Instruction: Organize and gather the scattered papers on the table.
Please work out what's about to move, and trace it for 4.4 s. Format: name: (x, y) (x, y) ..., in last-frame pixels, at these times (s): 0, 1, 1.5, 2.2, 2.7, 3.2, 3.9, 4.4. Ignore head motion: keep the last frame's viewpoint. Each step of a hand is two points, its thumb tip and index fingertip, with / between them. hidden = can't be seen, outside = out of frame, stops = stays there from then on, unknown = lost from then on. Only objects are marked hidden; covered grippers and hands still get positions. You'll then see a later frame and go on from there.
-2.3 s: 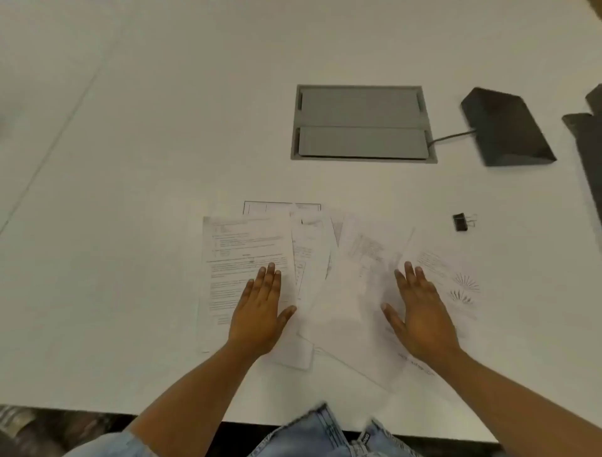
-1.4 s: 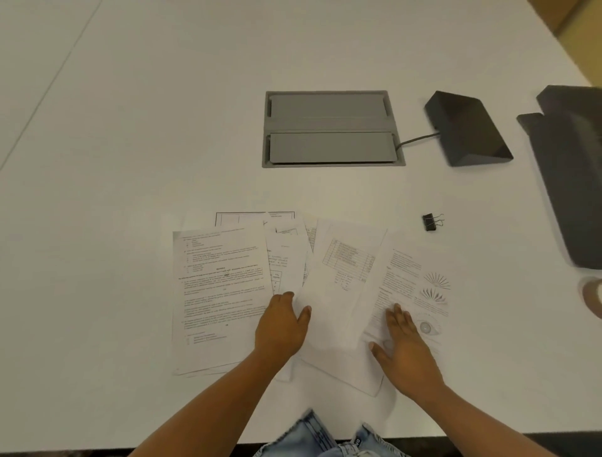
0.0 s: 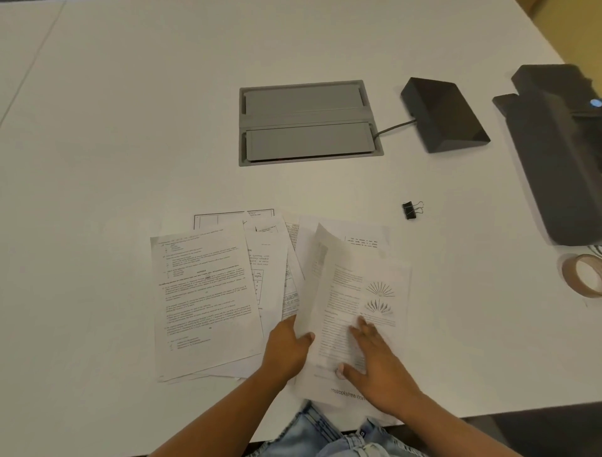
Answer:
printed papers with eye diagrams: (356, 325) (360, 303) (360, 304) (326, 283) (328, 301) (357, 299) (356, 303) (361, 305)
printed question sheet: (205, 298) (210, 293) (210, 297) (243, 274) hidden hidden hidden hidden
printed papers with small table: (267, 278) (267, 278) (267, 278) (267, 278) (267, 278) (237, 301) stops
left hand: (317, 331)/(311, 318) (210, 316)/(185, 310) (190, 333)/(163, 327) (236, 320)/(241, 309) (252, 304)/(266, 302) (217, 326)/(171, 321) (216, 329)/(168, 325) (209, 329)/(164, 325)
right hand: (337, 359)/(352, 318) (388, 308)/(385, 302) (385, 314)/(384, 305) (361, 289)/(357, 278) (365, 292)/(359, 284) (385, 300)/(380, 294) (385, 307)/(382, 297) (390, 306)/(388, 299)

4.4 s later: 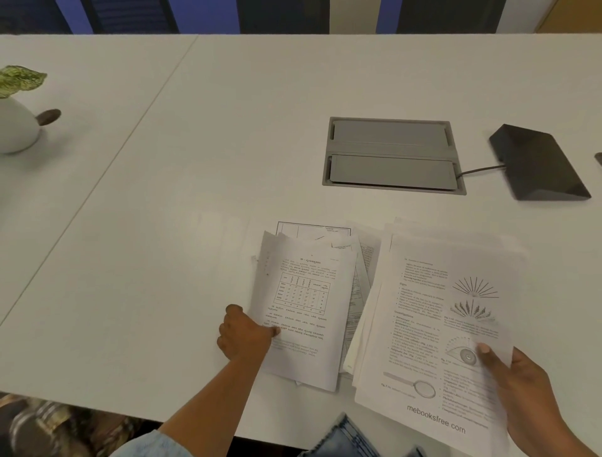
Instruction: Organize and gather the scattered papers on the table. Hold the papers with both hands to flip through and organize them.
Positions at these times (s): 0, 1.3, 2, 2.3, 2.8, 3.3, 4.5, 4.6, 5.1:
printed papers with small table: (301, 311) (383, 289) (388, 313) (399, 287) (402, 289) (401, 284) (348, 306) (339, 311) (317, 303)
white papers with two-column text: hidden hidden hidden (449, 345) (449, 345) (449, 345) (439, 310) (436, 310) (421, 310)
left hand: (281, 328)/(242, 315) (318, 292)/(338, 306) (364, 291)/(363, 273) (385, 276)/(374, 250) (359, 234)/(382, 242) (381, 287)/(371, 264) (315, 304)/(320, 302) (308, 309)/(312, 308) (290, 302)/(294, 301)
right hand: (477, 345)/(472, 337) (451, 321)/(442, 314) (448, 304)/(437, 290) (447, 281)/(447, 262) (444, 293)/(448, 273) (432, 303)/(442, 279) (430, 345)/(467, 351) (419, 352)/(469, 354) (433, 348)/(454, 359)

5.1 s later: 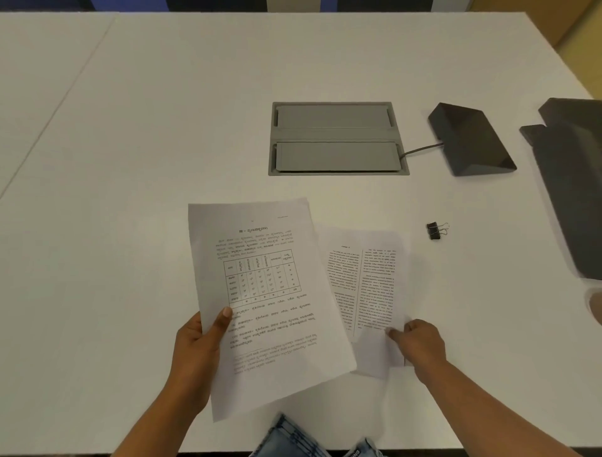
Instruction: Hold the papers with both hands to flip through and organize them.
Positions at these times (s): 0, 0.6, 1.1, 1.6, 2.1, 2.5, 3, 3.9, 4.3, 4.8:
printed papers with small table: (265, 302) (254, 293) (233, 286) (243, 279) hidden hidden hidden hidden hidden hidden
white papers with two-column text: (365, 297) (394, 288) (426, 264) (343, 268) (330, 249) (330, 292) (322, 307) (353, 315) (365, 317) (402, 303)
papers headed Banking System: (259, 306) (259, 306) (259, 306) (259, 306) (259, 306) (259, 306) (259, 306) (256, 308) (258, 306) (238, 273)
left hand: (230, 307)/(236, 304) (221, 299)/(227, 298) (200, 293)/(206, 291) (250, 285)/(257, 276) (285, 283)/(285, 262) (298, 278)/(297, 263) (293, 276)/(291, 264) (273, 335)/(227, 340) (239, 326)/(243, 328) (203, 305)/(211, 306)
right hand: (384, 329)/(402, 338) (433, 313)/(441, 336) (471, 296)/(461, 292) (404, 299)/(392, 287) (377, 284)/(375, 260) (370, 286)/(375, 260) (381, 305)/(371, 293) (403, 319)/(401, 312) (415, 321)/(411, 313) (449, 311)/(445, 305)

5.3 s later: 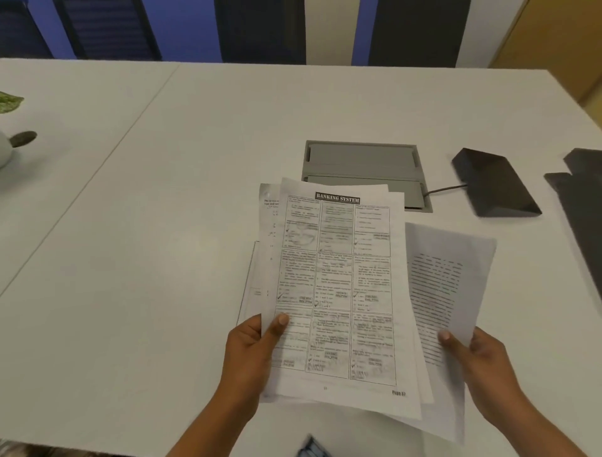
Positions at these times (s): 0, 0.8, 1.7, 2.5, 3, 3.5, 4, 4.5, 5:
papers headed Banking System: (337, 297) (371, 304) (380, 293) (441, 301) (441, 301) (435, 306) (444, 308) (433, 322) (423, 299)
thin papers with printed lists: hidden hidden (344, 344) (342, 310) (336, 307) (326, 316) (329, 314) (331, 297) (330, 314)
left hand: (288, 317)/(295, 319) (325, 305)/(326, 288) (337, 300)/(334, 284) (340, 346)/(309, 323) (326, 343)/(305, 327) (315, 359)/(274, 338) (306, 335)/(302, 337) (317, 345)/(321, 341) (348, 351)/(357, 341)
right hand: (440, 330)/(436, 322) (432, 297)/(408, 297) (394, 322)/(399, 295) (466, 333)/(462, 328) (467, 337)/(466, 323) (460, 343)/(459, 328) (470, 341)/(465, 332) (461, 346)/(449, 327) (457, 310)/(450, 293)

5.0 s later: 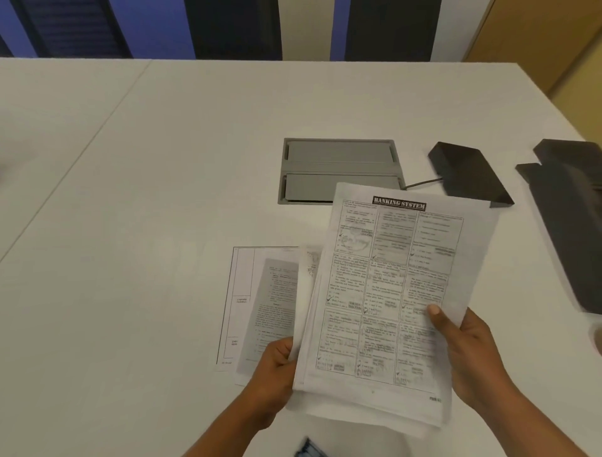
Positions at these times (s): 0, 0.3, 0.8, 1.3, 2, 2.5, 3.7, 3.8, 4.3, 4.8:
papers headed Banking System: (388, 300) (379, 320) (367, 337) (375, 287) (361, 292) (350, 299) (377, 317) (377, 319) (384, 315) (386, 313)
thin papers with printed lists: (306, 316) (296, 340) hidden hidden hidden hidden hidden hidden hidden hidden
left hand: (325, 352)/(334, 341) (298, 306)/(319, 299) (332, 318)/(324, 280) (326, 284)/(324, 262) (326, 298)/(329, 282) (314, 304)/(315, 288) (280, 357)/(239, 340) (280, 356)/(242, 340) (243, 332)/(236, 343) (253, 332)/(247, 343)
right hand: (429, 305)/(424, 288) (422, 315)/(412, 299) (407, 335)/(393, 323) (403, 307)/(401, 284) (386, 306)/(381, 280) (380, 323)/(377, 307) (416, 336)/(412, 325) (418, 338)/(413, 324) (426, 337)/(419, 323) (426, 333)/(420, 320)

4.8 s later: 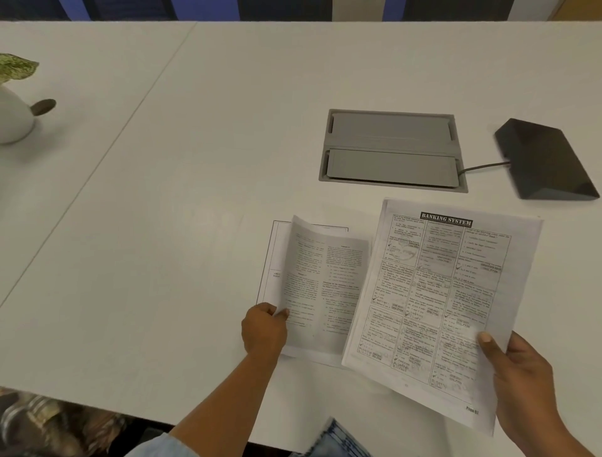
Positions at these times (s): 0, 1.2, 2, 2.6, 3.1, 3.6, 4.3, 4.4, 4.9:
papers headed Banking System: (435, 309) (457, 313) hidden hidden hidden hidden hidden hidden hidden
gray-tinted printed papers: (322, 292) (305, 229) (420, 308) (440, 279) (419, 300) (410, 299) (446, 310) (445, 310) (447, 316)
sheet with large bordered table: (273, 273) (273, 273) (273, 273) (273, 273) (273, 273) (273, 273) (273, 273) (308, 285) (314, 287)
left hand: (287, 310)/(281, 320) (259, 278)/(254, 274) (352, 300)/(344, 283) (379, 302)/(376, 277) (374, 298)/(365, 275) (366, 293)/(366, 276) (291, 324)/(249, 317) (291, 322)/(253, 314) (291, 322)/(260, 306)
right hand: (484, 337)/(477, 322) (503, 336)/(497, 324) (451, 321)/(440, 312) (454, 306)/(453, 283) (437, 308)/(449, 284) (432, 321)/(430, 311) (472, 333)/(471, 319) (472, 333)/(470, 318) (474, 338)/(475, 327)

